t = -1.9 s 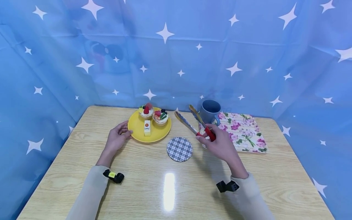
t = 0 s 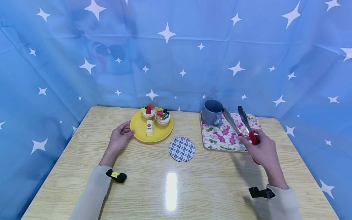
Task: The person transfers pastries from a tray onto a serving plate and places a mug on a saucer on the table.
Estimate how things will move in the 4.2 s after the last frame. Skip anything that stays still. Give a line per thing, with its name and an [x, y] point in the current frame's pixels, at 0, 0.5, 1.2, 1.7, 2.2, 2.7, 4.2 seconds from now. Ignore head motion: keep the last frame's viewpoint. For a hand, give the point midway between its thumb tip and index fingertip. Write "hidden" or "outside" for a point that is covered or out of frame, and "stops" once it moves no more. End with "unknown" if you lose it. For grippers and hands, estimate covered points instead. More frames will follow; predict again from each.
metal tongs with red handles: [246, 133] [253, 140] [262, 154] [265, 161] [265, 163] [264, 165] [268, 166]
right hand: [250, 134] [259, 141] [268, 154] [271, 161] [271, 162] [270, 164] [266, 151]

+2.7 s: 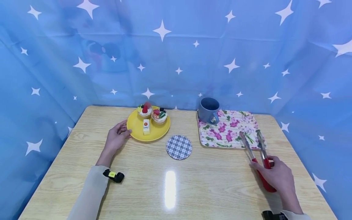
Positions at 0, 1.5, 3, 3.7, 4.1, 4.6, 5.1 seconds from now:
left hand: [133, 125] [134, 121] [160, 134] [171, 143] [176, 146] stops
right hand: [266, 160] [262, 147] [242, 124] [235, 120] [233, 119] [227, 117] [222, 116]

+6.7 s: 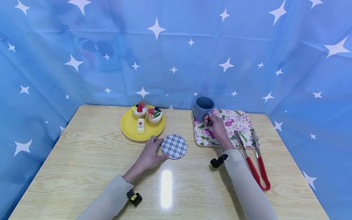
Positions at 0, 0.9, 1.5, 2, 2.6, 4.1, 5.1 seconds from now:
blue mug: [203, 109] [203, 108] [203, 110] [202, 112] [197, 114] [180, 130] [176, 138]
right hand: [212, 116] [213, 115] [214, 117] [213, 119] [208, 123] [194, 141] [190, 149]

